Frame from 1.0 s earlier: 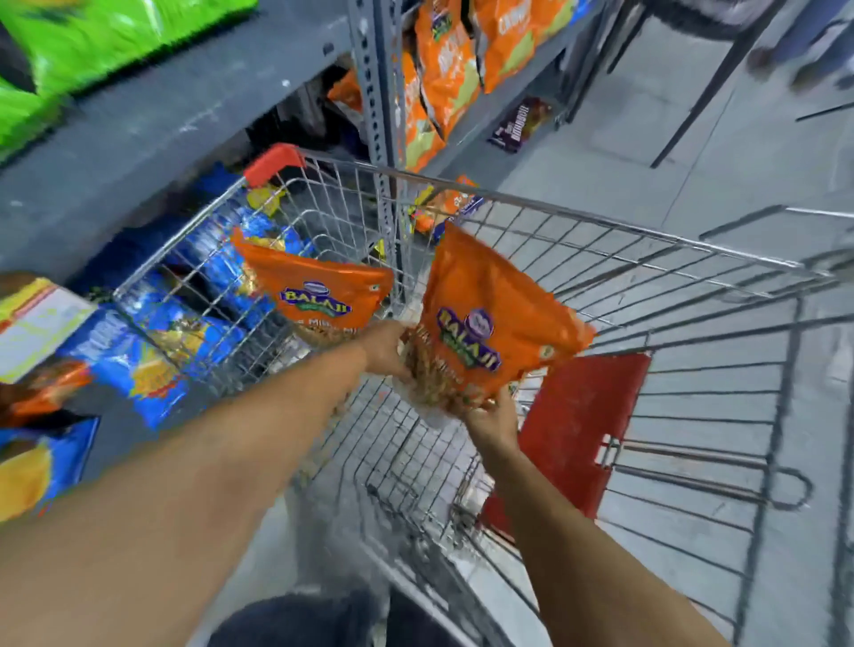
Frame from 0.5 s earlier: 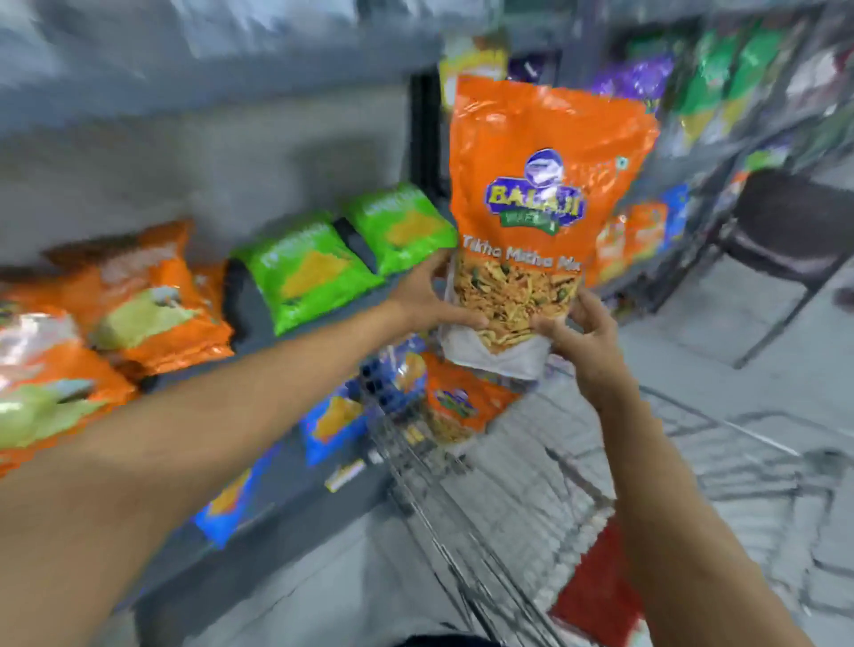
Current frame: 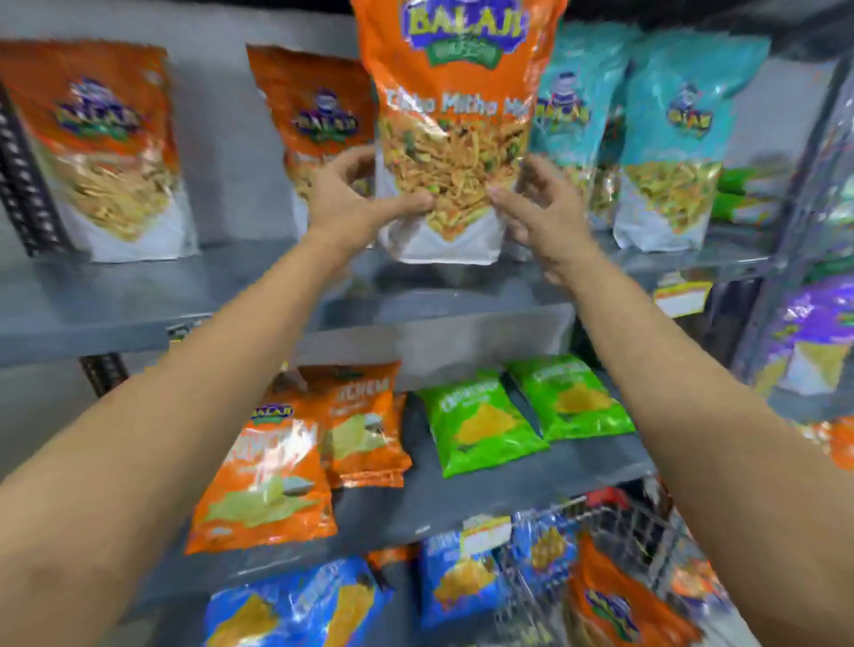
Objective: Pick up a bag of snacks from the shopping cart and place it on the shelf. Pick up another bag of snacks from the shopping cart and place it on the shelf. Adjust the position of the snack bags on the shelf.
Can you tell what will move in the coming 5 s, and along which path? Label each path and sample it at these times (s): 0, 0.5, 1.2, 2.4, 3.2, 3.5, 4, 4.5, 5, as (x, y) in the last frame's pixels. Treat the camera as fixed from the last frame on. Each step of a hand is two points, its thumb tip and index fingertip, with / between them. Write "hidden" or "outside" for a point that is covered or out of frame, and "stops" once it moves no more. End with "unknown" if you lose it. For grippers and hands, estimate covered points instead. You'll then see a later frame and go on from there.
orange Balaji Tikha Mitha Mix snack bag: (454, 104) (358, 152) hidden hidden hidden (360, 140) stops
orange Balaji Tikha Mitha Mix snack bag: (614, 616) (614, 616) (613, 609) (644, 502) (401, 191) (229, 95) (105, 140) (111, 141) (53, 137)
left hand: (431, 202)/(398, 168) (357, 223)/(321, 203) (609, 608)/(591, 591) (620, 555)/(592, 513) (382, 295)/(357, 250) (208, 187)/(173, 142) (86, 203)/(57, 156) (81, 214)/(51, 186) (23, 211)/outside
right hand: (487, 196)/(500, 174) (406, 210)/(421, 205) (654, 637)/outside (645, 582)/(653, 552) (445, 260)/(460, 226) (267, 163)/(301, 146) (157, 201)/(174, 182) (177, 222)/(190, 203) (138, 228)/(159, 221)

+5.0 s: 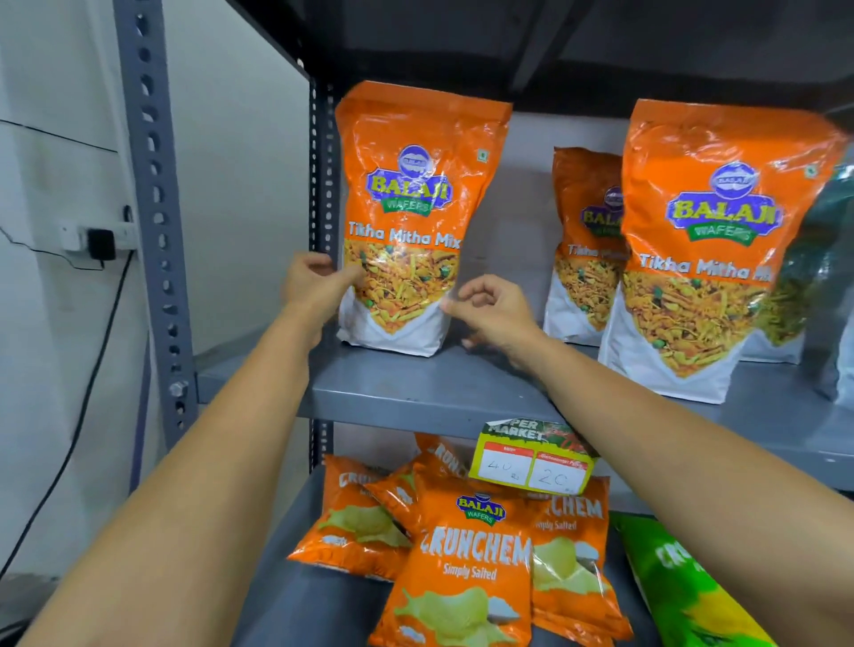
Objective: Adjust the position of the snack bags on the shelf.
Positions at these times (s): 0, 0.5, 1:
orange Balaji Tikha Mitha Mix snack bag: (707, 256) (707, 256) (661, 254)
left hand: (360, 277)/(338, 261) (640, 339)/(585, 294) (617, 345)/(576, 295)
right hand: (440, 304)/(459, 300) (757, 327)/(773, 329) (672, 337)/(681, 321)

